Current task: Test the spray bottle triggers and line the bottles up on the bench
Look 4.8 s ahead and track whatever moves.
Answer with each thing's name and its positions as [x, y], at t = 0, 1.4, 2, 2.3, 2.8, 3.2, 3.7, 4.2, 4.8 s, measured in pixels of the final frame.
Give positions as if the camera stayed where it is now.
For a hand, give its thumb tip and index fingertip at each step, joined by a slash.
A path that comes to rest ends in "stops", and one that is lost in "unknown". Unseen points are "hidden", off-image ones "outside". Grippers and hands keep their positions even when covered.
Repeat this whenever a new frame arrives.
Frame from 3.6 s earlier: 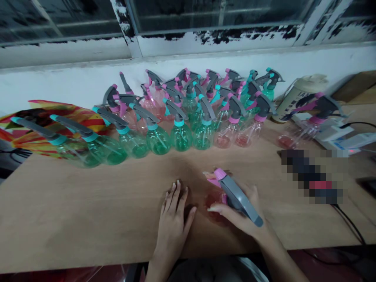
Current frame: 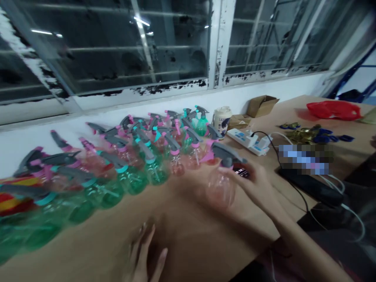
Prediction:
pink spray bottle with grey head: [222, 179] [135, 276] [137, 268] [138, 265] [156, 253] [159, 252] [167, 242] [160, 246] [157, 248]
left hand: [157, 254]/[150, 227] [161, 280]/[146, 248] [156, 275]/[146, 248] stops
right hand: [222, 170]/[223, 167] [148, 247]/[143, 233] [148, 249]/[140, 232] [146, 245]/[143, 236] [161, 233]/[157, 216] [160, 239]/[160, 217] [169, 219]/[172, 215] [164, 227]/[162, 209] [159, 233]/[159, 214]

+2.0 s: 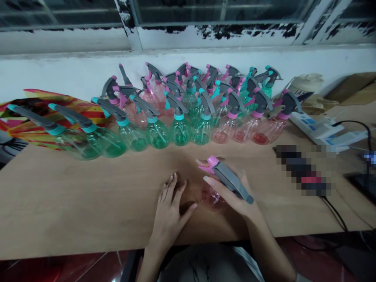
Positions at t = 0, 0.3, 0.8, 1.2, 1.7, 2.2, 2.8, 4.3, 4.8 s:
pink spray bottle with grey head: [216, 186] [218, 185] [228, 184] [227, 184] [230, 181] [229, 181] stops
right hand: [207, 180]/[201, 166] [207, 177]/[204, 169] [218, 174]/[215, 160] [215, 178]/[216, 162] [223, 167]/[225, 165] [219, 171]/[221, 156] [215, 173]/[216, 159] [213, 176]/[215, 162] [216, 176]/[215, 159]

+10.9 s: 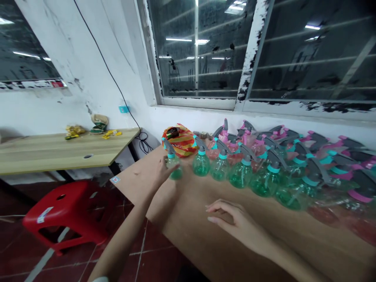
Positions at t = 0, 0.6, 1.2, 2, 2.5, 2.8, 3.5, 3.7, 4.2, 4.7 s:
green spray bottle with grey head: hidden [282, 234] outside outside outside outside [353, 249] [349, 248] [351, 251] [351, 251]
right hand: [212, 219]/[209, 216] [265, 238]/[273, 198] [364, 272]/[347, 245] unknown

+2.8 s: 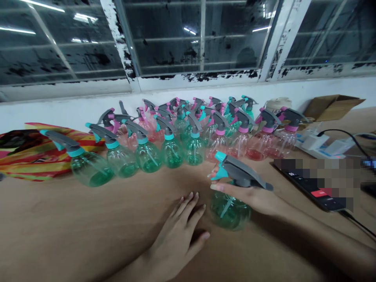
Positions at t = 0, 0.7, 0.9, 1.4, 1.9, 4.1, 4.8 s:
green spray bottle with grey head: [231, 201] [212, 185] stops
left hand: [207, 234]/[206, 208] [194, 205]/[194, 188] stops
right hand: [211, 185]/[212, 179] [197, 171]/[188, 165] [196, 172]/[189, 161] [196, 171]/[197, 170] [198, 172]/[190, 162] [199, 167]/[202, 169] [198, 171]/[196, 161]

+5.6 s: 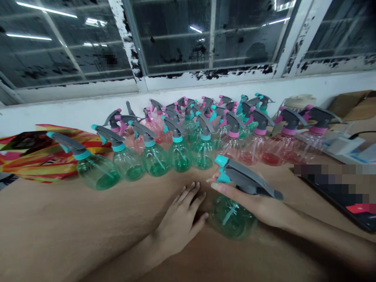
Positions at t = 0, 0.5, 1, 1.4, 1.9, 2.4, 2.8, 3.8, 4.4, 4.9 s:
green spray bottle with grey head: [235, 208] [229, 223] [140, 279] outside [21, 214] [47, 190] [57, 184] [60, 175] stops
green spray bottle with grey head: [95, 168] [95, 168] [95, 168] [95, 168] [95, 168] [94, 178] [84, 194] [212, 226] [217, 195] [216, 191]
left hand: [206, 216]/[206, 195] [203, 216]/[207, 204] outside/[158, 235] [80, 277]/[84, 233] [32, 214]/[39, 200] [55, 189]/[56, 179] [64, 182]/[62, 171] [225, 268]/[206, 208] [200, 225]/[197, 192] [199, 218]/[197, 194]
right hand: [214, 184]/[215, 184] [210, 200]/[205, 183] [103, 277]/[118, 223] outside/[37, 229] [75, 185]/[95, 165] [79, 179]/[96, 161] [64, 199]/[90, 171] [198, 228]/[189, 180] [204, 174]/[196, 162] [200, 175]/[195, 165]

